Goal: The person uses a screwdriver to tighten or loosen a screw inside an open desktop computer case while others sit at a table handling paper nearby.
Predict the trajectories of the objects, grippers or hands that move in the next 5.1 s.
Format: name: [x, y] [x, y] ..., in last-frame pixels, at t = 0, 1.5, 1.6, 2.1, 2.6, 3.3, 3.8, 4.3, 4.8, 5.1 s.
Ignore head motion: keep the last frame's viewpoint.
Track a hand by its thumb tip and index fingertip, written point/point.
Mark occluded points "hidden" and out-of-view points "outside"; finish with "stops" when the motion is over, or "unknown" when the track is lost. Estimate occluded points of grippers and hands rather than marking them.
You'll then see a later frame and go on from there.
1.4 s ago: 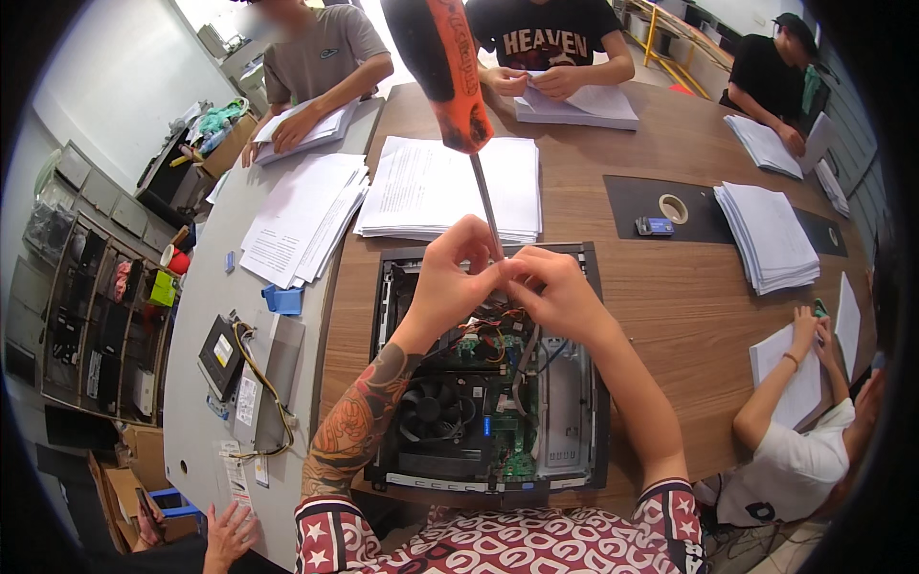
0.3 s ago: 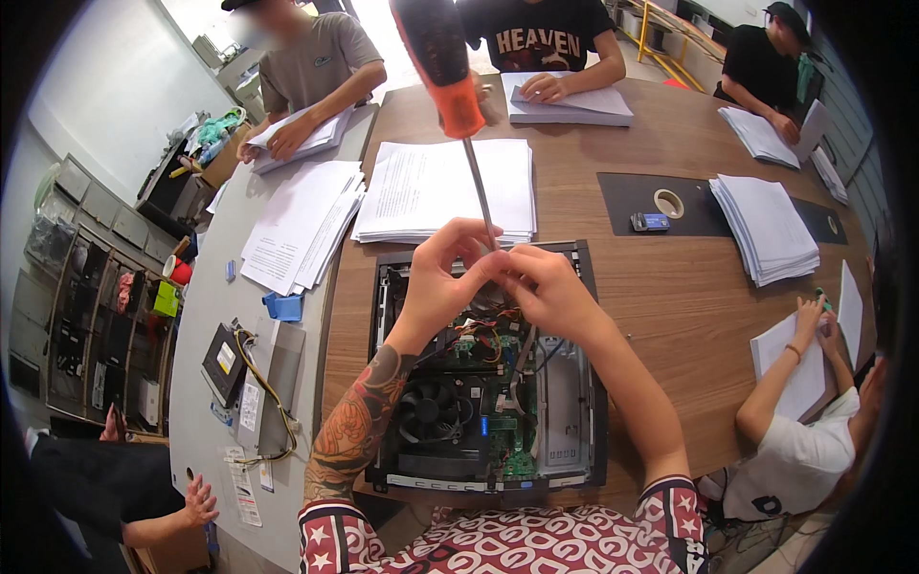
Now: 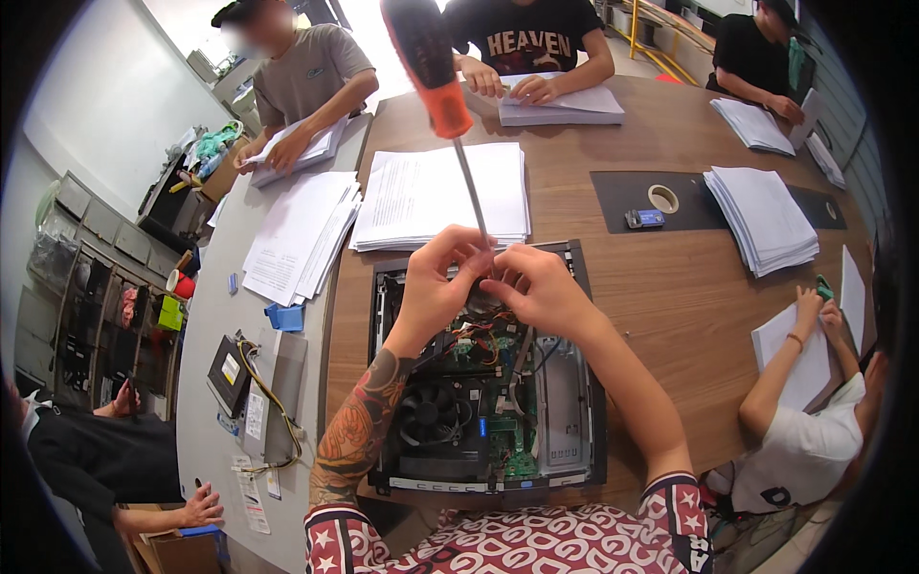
orange and black screwdriver: [455, 136] [800, 244] [803, 291] [784, 287] [779, 278] [772, 286] [831, 240] [364, 119] [389, 198] [364, 192]
small metal screw: hidden [623, 283] [621, 281] [625, 318] [625, 325] [632, 329] [639, 333] hidden hidden hidden
left hand: [491, 259]/[488, 247] [478, 253]/[483, 253] [478, 254]/[482, 254] [472, 257]/[475, 258] [590, 311]/[604, 300] [603, 318]/[615, 313] [508, 238]/[538, 226] [373, 240]/[382, 214] [385, 270]/[389, 252] [377, 269]/[382, 253]
right hand: [492, 284]/[491, 273] [669, 272]/[666, 268] [672, 284]/[669, 280] [669, 310]/[666, 310] [665, 311]/[662, 309] [667, 317]/[664, 315] [681, 285]/[671, 290] [395, 277]/[400, 272] [395, 299]/[395, 294] [394, 302]/[403, 299]

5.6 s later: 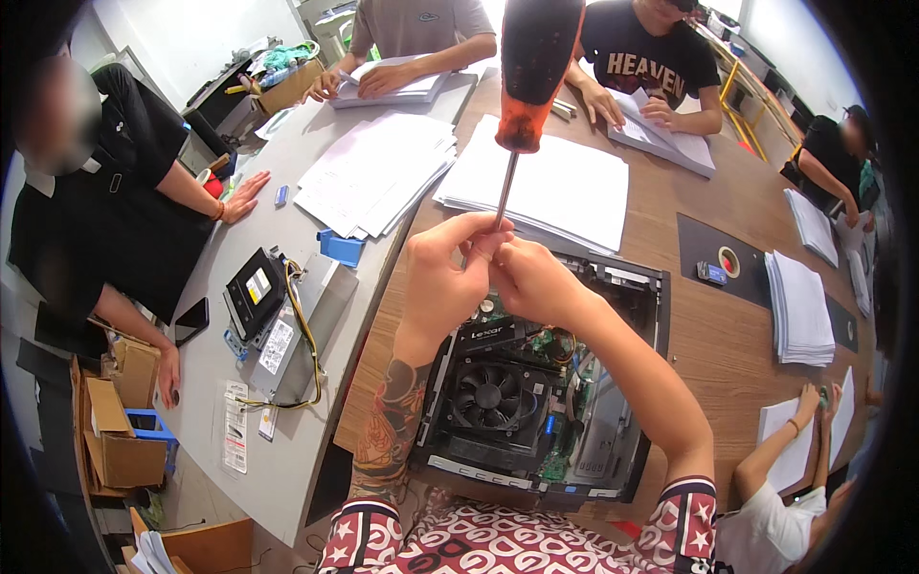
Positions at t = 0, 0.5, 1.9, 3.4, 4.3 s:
orange and black screwdriver: [514, 152] [506, 151] [442, 161] [433, 151] [443, 135]
left hand: [497, 236]/[505, 225] [496, 233]/[502, 221] [520, 102]/[477, 134] [495, 224]/[496, 202] [479, 227]/[475, 204]
right hand: [488, 273]/[496, 270] [488, 271]/[493, 266] [467, 268]/[472, 264] stops

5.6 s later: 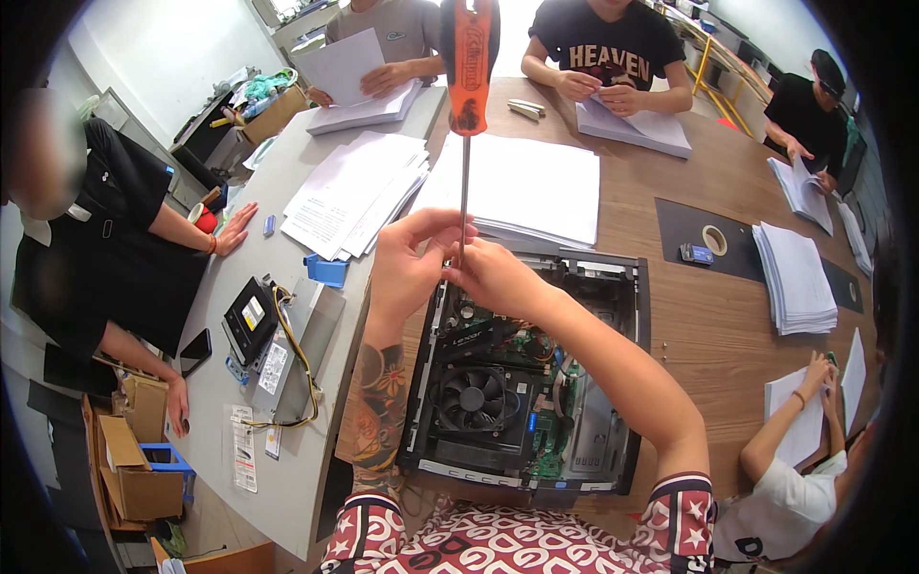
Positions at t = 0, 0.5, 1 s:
orange and black screwdriver: [467, 138] [470, 145] [426, 134]
left hand: [465, 238]/[469, 217] [471, 243]/[470, 216] [458, 223]/[457, 201]

